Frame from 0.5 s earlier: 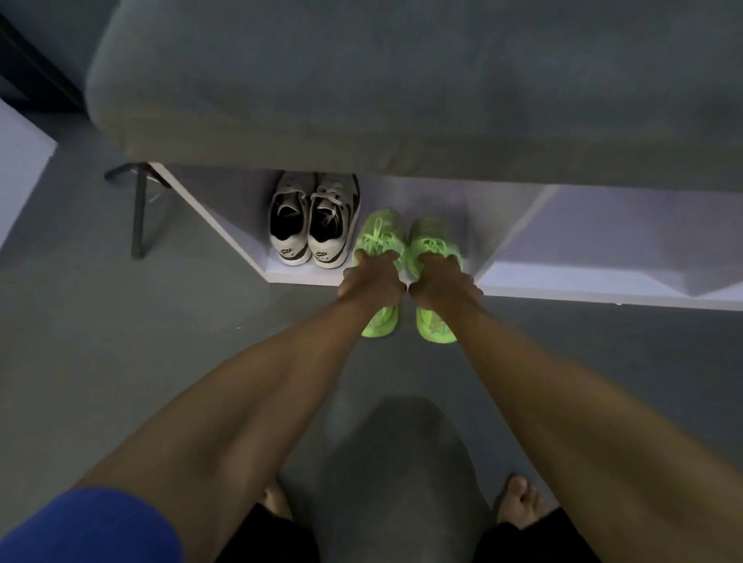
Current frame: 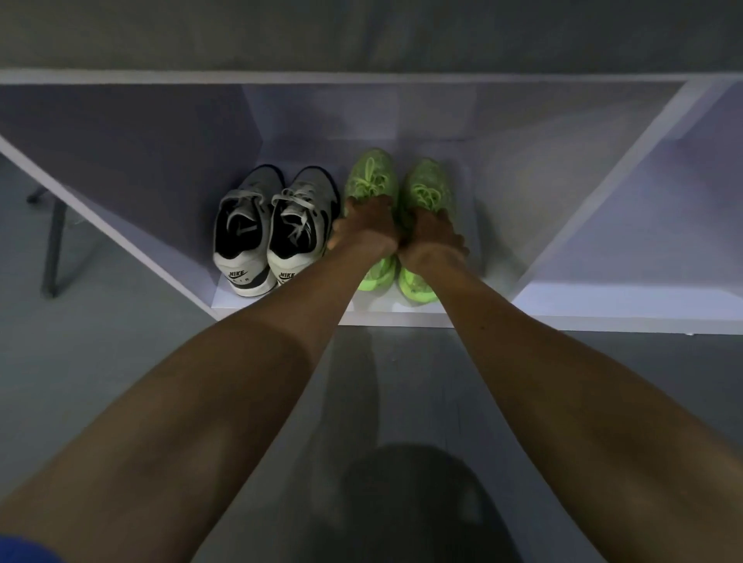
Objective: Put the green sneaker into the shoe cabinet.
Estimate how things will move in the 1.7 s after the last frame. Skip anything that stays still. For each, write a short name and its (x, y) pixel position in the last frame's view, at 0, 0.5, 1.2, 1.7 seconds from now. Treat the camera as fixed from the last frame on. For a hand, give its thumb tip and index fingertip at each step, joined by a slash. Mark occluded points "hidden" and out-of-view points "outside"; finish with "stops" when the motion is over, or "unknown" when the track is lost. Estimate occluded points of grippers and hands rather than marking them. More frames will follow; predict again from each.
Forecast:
left hand: (397, 228)/(392, 202) (397, 236)/(388, 216) (398, 237)/(400, 200) (404, 254)/(384, 223)
right hand: (392, 229)/(410, 213) (393, 223)/(403, 213) (394, 256)/(403, 206) (388, 263)/(407, 228)

